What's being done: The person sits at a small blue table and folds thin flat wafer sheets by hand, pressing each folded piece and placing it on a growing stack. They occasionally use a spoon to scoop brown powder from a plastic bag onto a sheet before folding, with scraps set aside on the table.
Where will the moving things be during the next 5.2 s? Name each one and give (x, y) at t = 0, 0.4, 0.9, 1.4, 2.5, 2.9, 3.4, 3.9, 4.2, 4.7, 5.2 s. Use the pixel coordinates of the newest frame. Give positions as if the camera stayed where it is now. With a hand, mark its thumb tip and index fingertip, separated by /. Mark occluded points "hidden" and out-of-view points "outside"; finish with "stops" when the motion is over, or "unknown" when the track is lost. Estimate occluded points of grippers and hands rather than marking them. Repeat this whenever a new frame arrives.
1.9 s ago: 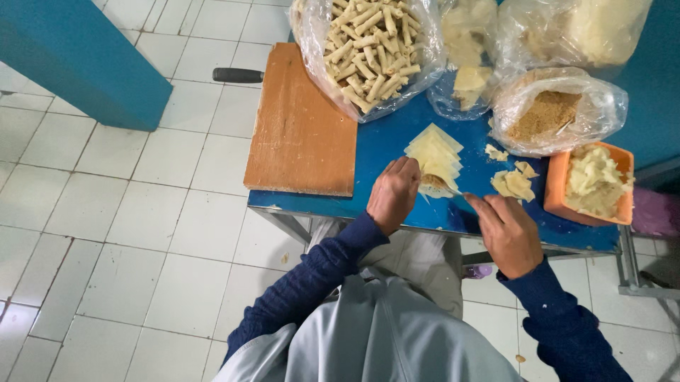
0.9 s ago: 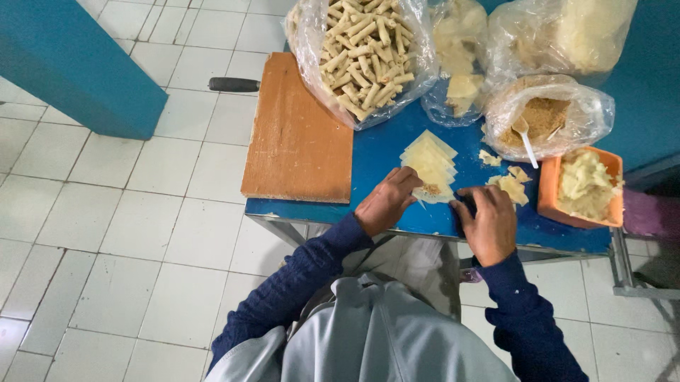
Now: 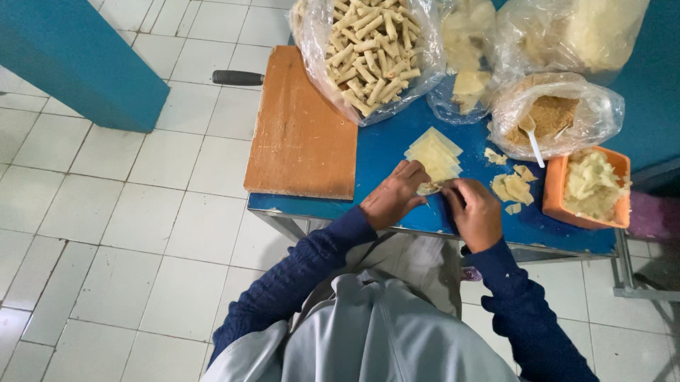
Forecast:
thin wafer sheet: (433, 178) (436, 175) (436, 171) (435, 174) (438, 167) (437, 168) (435, 165) (434, 160) (452, 161) hidden hidden
left hand: (424, 205)/(429, 181) (425, 179)/(426, 175) (429, 186)/(429, 180) (430, 178)/(429, 174) (429, 180)/(432, 171) (426, 176)/(430, 165) (426, 172)/(426, 164) (418, 204)/(424, 180) (419, 207)/(428, 182) (421, 205)/(428, 185) (410, 200)/(405, 193)
right hand: (446, 187)/(449, 184) (445, 180)/(447, 173) (436, 187)/(439, 179) (433, 186)/(439, 179) (436, 177)/(440, 173) (436, 176)/(442, 172) (453, 182)/(443, 164) (439, 167)/(436, 157) (463, 164)/(455, 153) (489, 96)/(485, 68) (533, 155)/(544, 148)

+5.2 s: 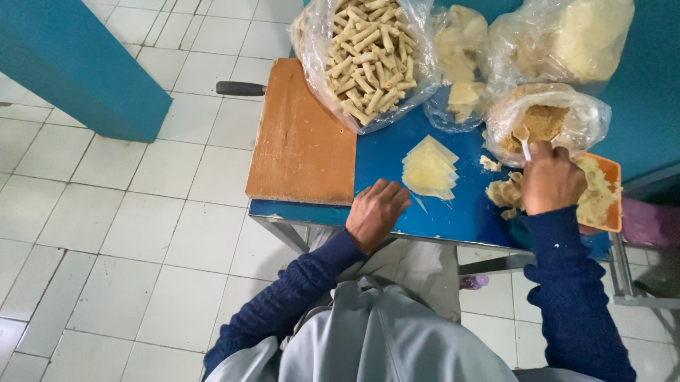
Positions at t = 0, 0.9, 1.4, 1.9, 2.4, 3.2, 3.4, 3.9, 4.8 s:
white plastic spoon: (525, 144) (528, 156) (449, 186) (446, 189) (510, 160) (526, 138) stops
left hand: (408, 206)/(403, 199) (410, 187)/(403, 173) (414, 181)/(411, 175) (415, 180)/(419, 168) (416, 189)/(421, 170) (420, 194)/(423, 172) (421, 196)/(422, 173) (424, 200)/(424, 177) (424, 182)/(425, 174)
right hand: (528, 163)/(538, 155) (541, 180)/(539, 170) (470, 201)/(462, 188) (476, 208)/(463, 191) (529, 185)/(528, 172) (454, 193)/(457, 190) (451, 189)/(452, 178) (439, 189)/(444, 185) (432, 185)/(436, 177)

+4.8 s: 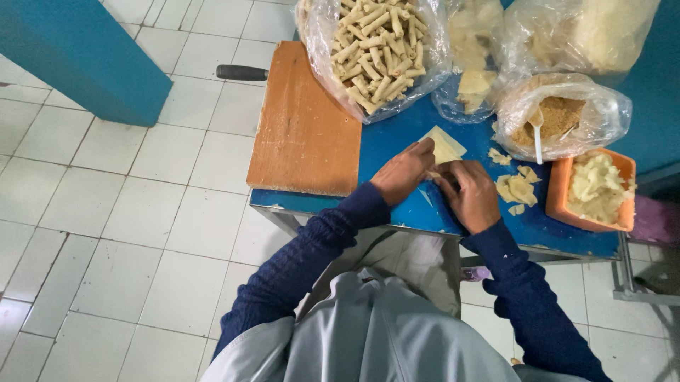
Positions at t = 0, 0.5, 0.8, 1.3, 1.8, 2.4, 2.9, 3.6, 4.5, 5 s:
white plastic spoon: (537, 132) (537, 132) (537, 132) (537, 132) (537, 132) (537, 132) (537, 132) (536, 132) (533, 133) (491, 164)
thin wafer sheet: (439, 166) (439, 165) (437, 166) (441, 163) (436, 159) (436, 150) (449, 136) hidden hidden hidden
left hand: (429, 174)/(430, 167) (429, 164)/(427, 162) (428, 171)/(430, 163) (428, 167)/(425, 163) (426, 162)/(427, 149) (428, 204)/(430, 173) (432, 225)/(436, 179) (463, 243)/(469, 197) (416, 173)/(406, 158) (415, 172)/(409, 158)
right hand: (437, 178)/(442, 170) (441, 173)/(444, 165) (438, 170)/(442, 165) (450, 175)/(442, 162) (448, 175)/(442, 158) (445, 155)/(437, 126) (454, 135)/(451, 116) (547, 145)/(557, 145) (543, 146)/(541, 141) (507, 187)/(504, 174)

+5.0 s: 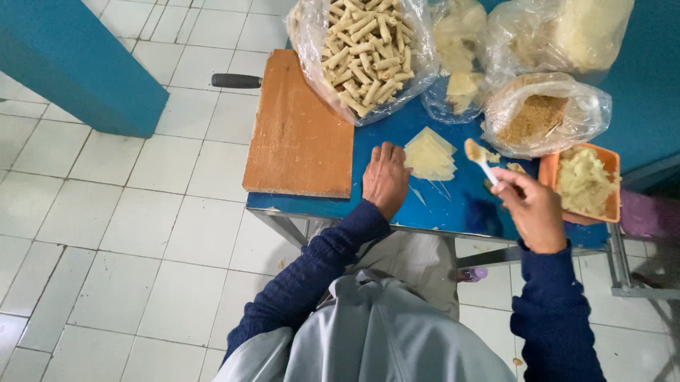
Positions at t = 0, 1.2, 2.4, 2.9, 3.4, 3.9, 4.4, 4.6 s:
white plastic spoon: (482, 162) (538, 130) (518, 136) stops
left hand: (409, 172)/(403, 159) (418, 176)/(421, 158) (419, 171)/(424, 162) (423, 182)/(426, 163) (425, 183)/(424, 168) (419, 161)/(424, 160) (414, 163)/(421, 161) (413, 166)/(421, 163)
right hand: (499, 184)/(495, 172) (547, 151)/(547, 139) (452, 175)/(457, 171) (447, 168)/(442, 163) (441, 162)/(441, 158) (436, 169)/(433, 161) (429, 167)/(433, 161) (430, 177)/(433, 164)

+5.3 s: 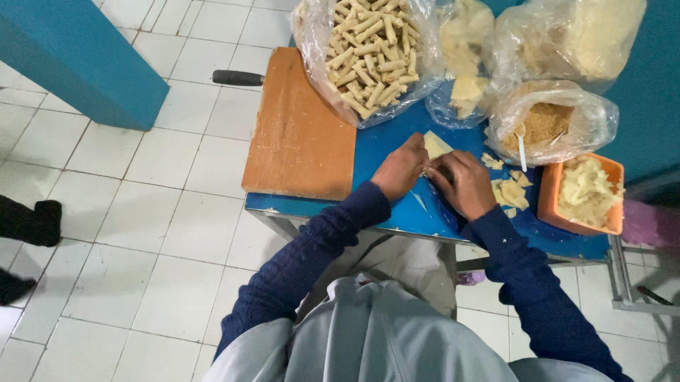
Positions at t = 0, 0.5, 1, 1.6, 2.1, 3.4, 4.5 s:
thin wafer sheet: hidden hidden hidden hidden hidden (434, 155) (458, 181)
stack of wafer sheets: (437, 145) (437, 145) (437, 145) (437, 145) (437, 145) (437, 145) (460, 187)
left hand: (423, 167)/(421, 167) (419, 164)/(420, 166) (421, 162)/(419, 165) (426, 172)/(424, 166) (422, 162)/(421, 162) (414, 163)/(411, 149) (453, 168)/(447, 164)
right hand: (429, 172)/(436, 167) (436, 175)/(436, 166) (445, 187)/(441, 178) (435, 169)/(436, 163) (433, 166)/(434, 163) (513, 81)/(512, 59) (537, 157)/(537, 149)

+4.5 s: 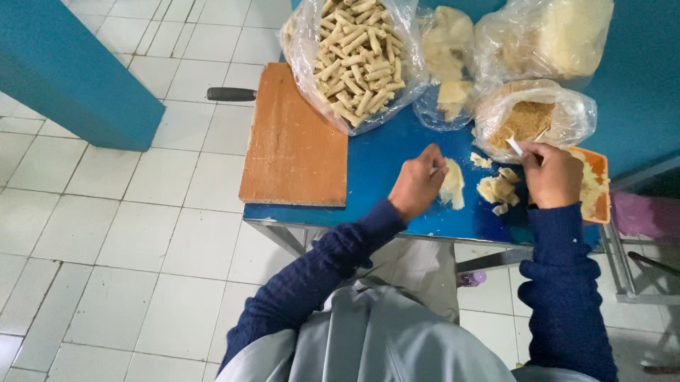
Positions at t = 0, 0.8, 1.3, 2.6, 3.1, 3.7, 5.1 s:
white plastic spoon: (515, 146) (442, 192) (419, 204) (509, 151) stops
thin wafer sheet: (450, 180) (405, 191) (405, 193) (408, 195) (406, 197) (404, 196) (406, 190)
stack of wafer sheets: (452, 185) (401, 189) stops
left hand: (445, 169)/(439, 165) (385, 200)/(385, 163) (381, 205)/(385, 185) (392, 218)/(393, 198) (395, 220)/(397, 197) (397, 218)/(397, 202) (403, 198)/(399, 191)
right hand: (526, 153)/(525, 146) (469, 207)/(459, 197) (449, 219)/(436, 206) (425, 219)/(433, 209) (421, 216)/(415, 204) (413, 204)/(412, 201) (406, 197)/(411, 194)

